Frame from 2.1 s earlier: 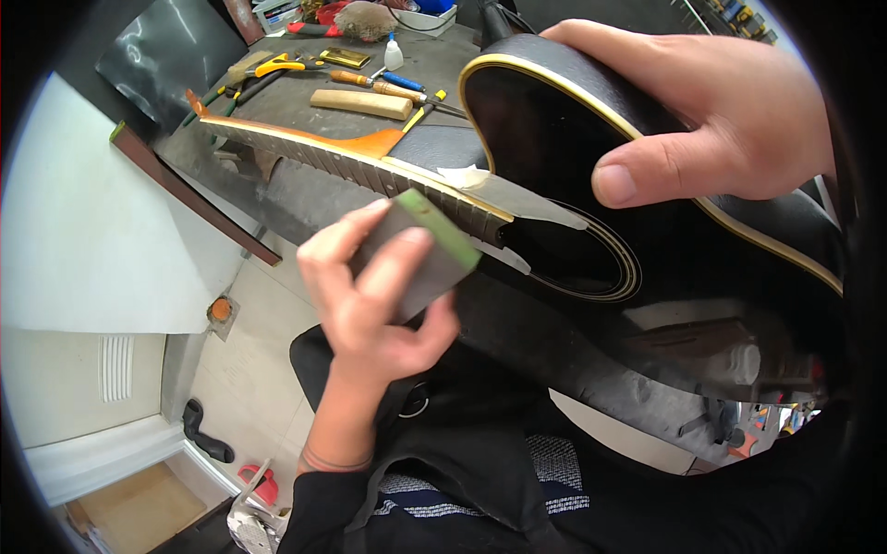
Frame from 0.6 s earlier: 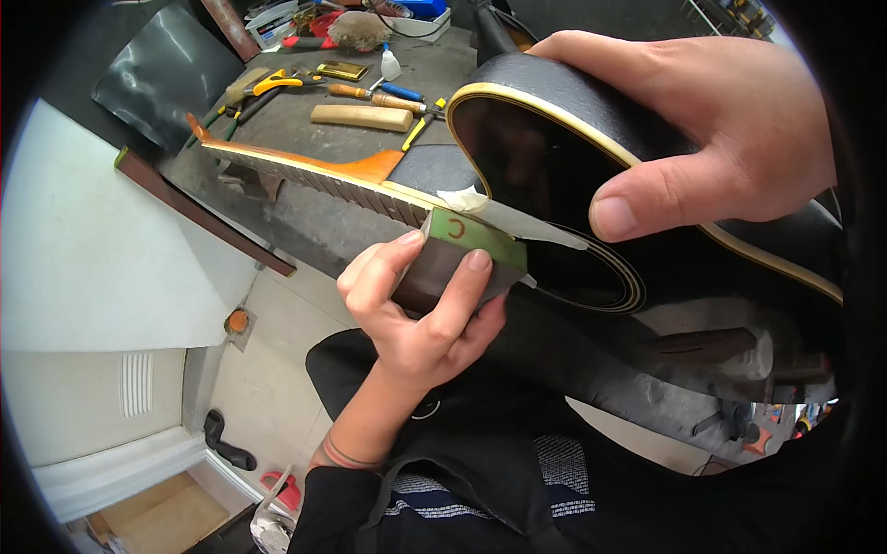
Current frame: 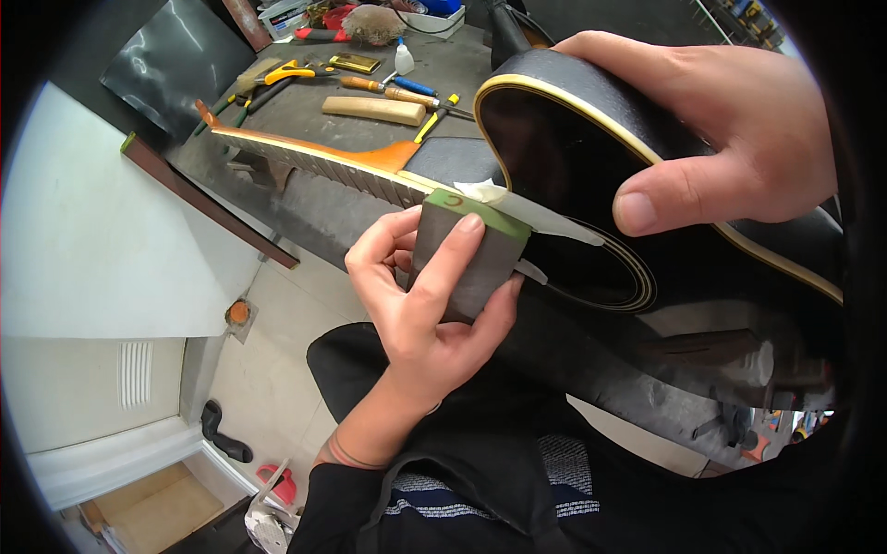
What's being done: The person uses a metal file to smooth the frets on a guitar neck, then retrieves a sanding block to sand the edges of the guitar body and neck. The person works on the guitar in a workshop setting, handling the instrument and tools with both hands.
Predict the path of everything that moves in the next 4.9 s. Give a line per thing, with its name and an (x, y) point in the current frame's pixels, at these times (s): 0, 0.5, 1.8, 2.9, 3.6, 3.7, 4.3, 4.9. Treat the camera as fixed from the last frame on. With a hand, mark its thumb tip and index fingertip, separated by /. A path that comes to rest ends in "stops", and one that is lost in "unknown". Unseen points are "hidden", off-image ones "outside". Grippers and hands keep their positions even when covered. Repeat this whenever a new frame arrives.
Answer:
green and grey sanding block: (471, 249) (458, 248) (530, 244) (415, 213) (318, 188) (431, 212) (423, 196) (455, 212)
left hand: (495, 276)/(477, 220) (478, 264)/(456, 212) (531, 267)/(565, 260) (425, 248)/(433, 200) (340, 216)/(324, 168) (414, 241)/(414, 193) (457, 219)/(407, 167) (458, 235)/(410, 173)
right hand: (633, 221)/(585, 64) (633, 220)/(584, 66) (640, 217)/(597, 66) (645, 217)/(597, 58) (641, 217)/(597, 57) (651, 222)/(602, 59) stops

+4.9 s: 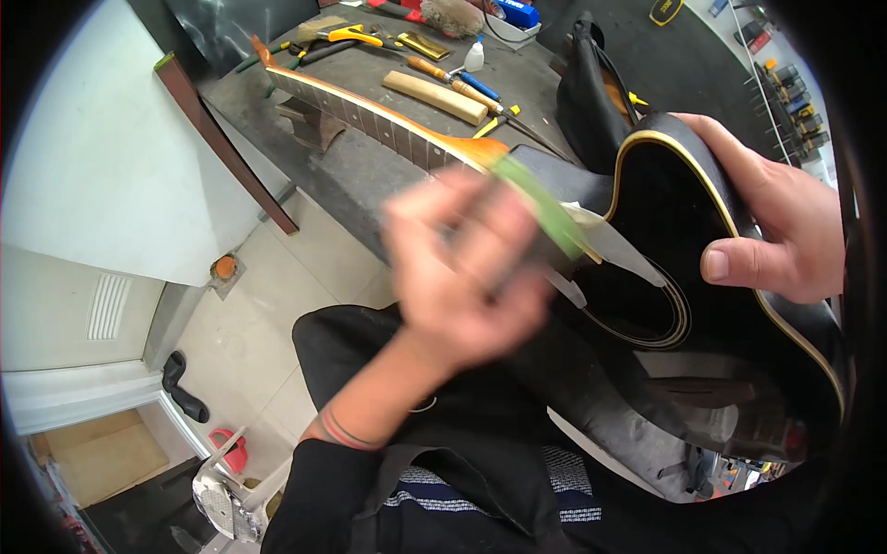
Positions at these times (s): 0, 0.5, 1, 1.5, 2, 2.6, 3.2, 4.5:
green and grey sanding block: (524, 222) (385, 136) (389, 136) (488, 201) (571, 267) (544, 248) (419, 185) (284, 104)
left hand: (513, 243)/(499, 173) (453, 179)/(406, 113) (425, 166)/(380, 113) (507, 237)/(484, 175) (548, 294)/(568, 242) (518, 277)/(547, 231) (449, 231)/(463, 180) (314, 99)/(286, 76)
right hand: (707, 269)/(681, 122) (701, 267)/(678, 123) (697, 254)/(672, 121) (710, 264)/(687, 125) (702, 257)/(677, 124) (697, 254)/(672, 117) (695, 257)/(673, 123) (697, 261)/(665, 119)

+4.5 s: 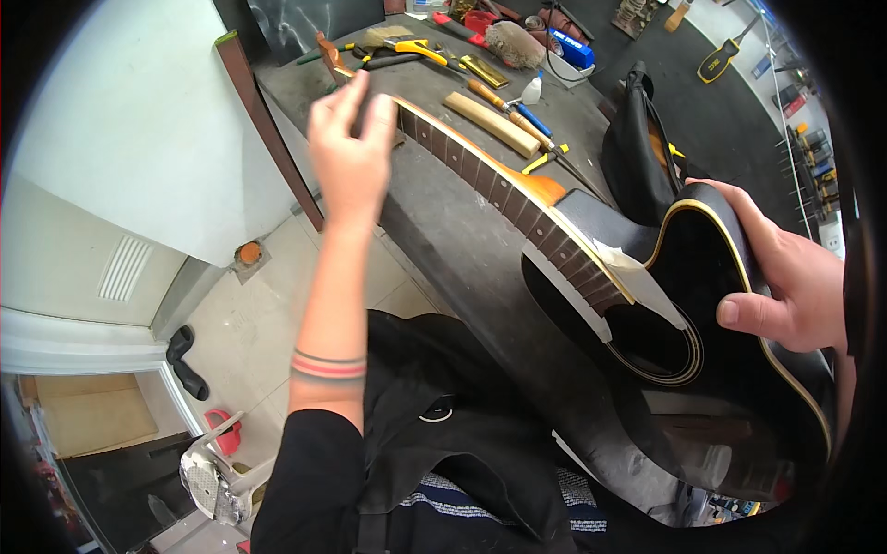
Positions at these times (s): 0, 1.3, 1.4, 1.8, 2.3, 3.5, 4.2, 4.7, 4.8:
black acoustic guitar: (663, 316) (667, 320) (670, 321) (676, 321) (671, 317) (671, 322) (682, 324) (671, 310) (664, 309)
green and grey sanding block: (363, 105) (412, 160) (507, 252) (458, 180) (478, 182) (596, 305) (435, 63) stops
left hand: (393, 107)/(369, 79) (475, 191)/(479, 138) (513, 236)/(534, 182) (477, 189)/(485, 139) (513, 223)/(519, 168) (561, 280)/(581, 240) (542, 119)/(544, 69) (502, 209)/(496, 162) (453, 169)/(436, 146)
right hand: (717, 313)/(706, 186) (712, 322)/(708, 190) (714, 323)/(709, 191) (716, 321)/(710, 192) (717, 313)/(704, 193) (719, 315)/(715, 192) (709, 311)/(703, 196) (731, 361)/(759, 254) (739, 369)/(766, 271)

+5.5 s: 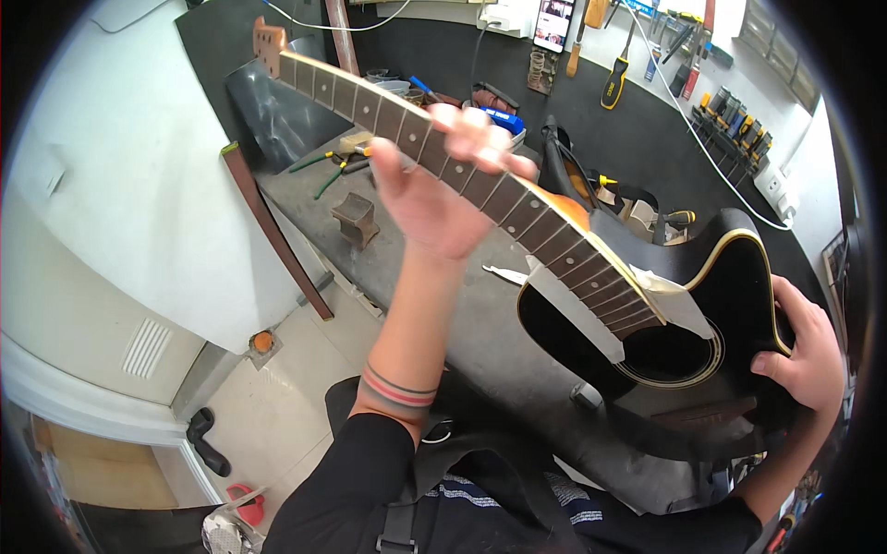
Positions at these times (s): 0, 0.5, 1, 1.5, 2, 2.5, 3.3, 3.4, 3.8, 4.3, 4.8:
black acoustic guitar: (658, 319) (697, 331) (659, 365) (598, 394) (577, 413) (573, 421) (606, 321) (599, 317) (591, 320) (586, 319) (582, 316)
left hand: (375, 154)/(444, 132) (504, 134)/(566, 131) (477, 237)/(406, 158) (376, 324)/(375, 250) (330, 353)/(347, 293) (375, 383)/(353, 312) (416, 249)/(417, 219) (418, 255)/(411, 222) (424, 285)/(403, 237) (398, 286)/(381, 236) (376, 287)/(381, 247)
right hand: (752, 371)/(759, 283) (773, 371)/(774, 290) (756, 437)/(787, 335) (705, 501)/(781, 384) (674, 525)/(770, 416) (682, 532)/(765, 416) (769, 308)/(770, 295) (761, 299)/(760, 286) (748, 285)/(746, 274) (745, 273)/(742, 263) (748, 272)/(746, 260)

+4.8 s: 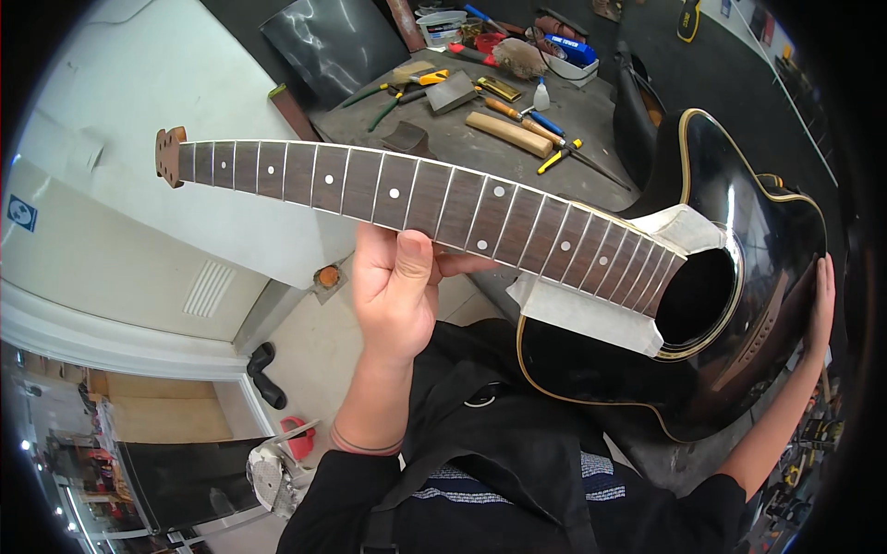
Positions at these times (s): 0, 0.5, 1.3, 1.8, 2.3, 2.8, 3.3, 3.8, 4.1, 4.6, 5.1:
black acoustic guitar: (654, 284) (652, 285) (676, 259) (641, 301) (634, 309) (633, 309) (628, 303) stops
small black and silver wired preamp box: hidden hidden hidden (624, 432) (624, 432) (624, 432) (619, 444) (562, 403) (609, 440) (624, 445) (629, 445)
left hand: (408, 228)/(418, 181) (404, 236)/(416, 183) (534, 130)/(552, 135) (525, 177)/(534, 181) (508, 182)/(526, 187) (485, 195)/(486, 197) (600, 450)/(625, 435) (578, 424)/(566, 402) (607, 461)/(605, 443) (617, 465)/(613, 451) (603, 449)/(632, 444)
right hand: (824, 265)/(823, 251) (834, 267)/(834, 253) (811, 302)/(803, 295) (789, 312)/(782, 306) (788, 308)/(781, 305) (763, 303)/(776, 277) (761, 294)/(780, 270) stops

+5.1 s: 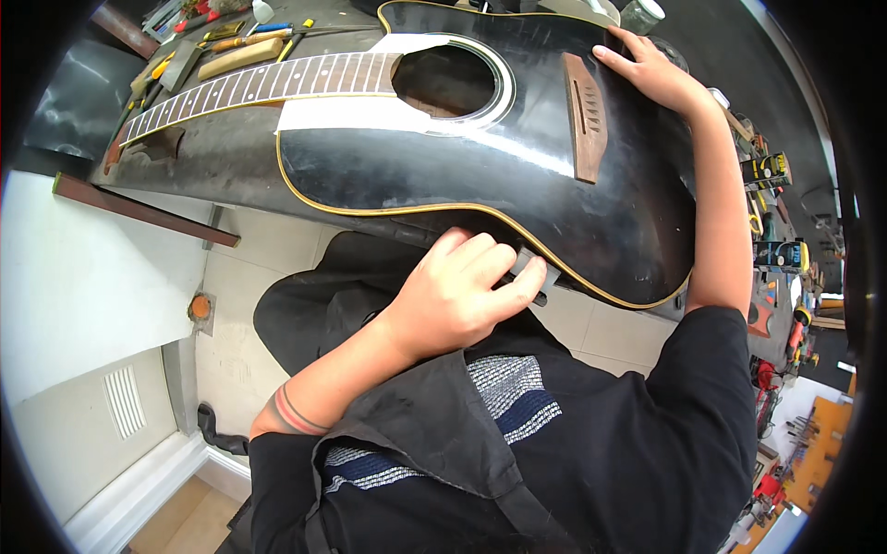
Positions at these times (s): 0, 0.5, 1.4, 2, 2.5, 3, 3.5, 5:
yellow and black paintbrush: (157, 71) (157, 71) (147, 71) (152, 60) (365, 74) (234, 52) (103, 140) (204, 30)
left hand: (505, 293)/(533, 268) (510, 294)/(534, 271) (127, 97)/(126, 85) (151, 65)/(153, 51) (338, 33)/(342, 20) (206, 41)/(217, 53) (83, 125)/(89, 135) (196, 8)/(195, 1)
right hand: (598, 52)/(613, 26) (603, 51)/(616, 26) (583, 48)/(580, 18) (589, 56)/(584, 29) (577, 48)/(575, 24) (590, 57)/(586, 31) (581, 53)/(577, 30) (444, 95)/(421, 48)

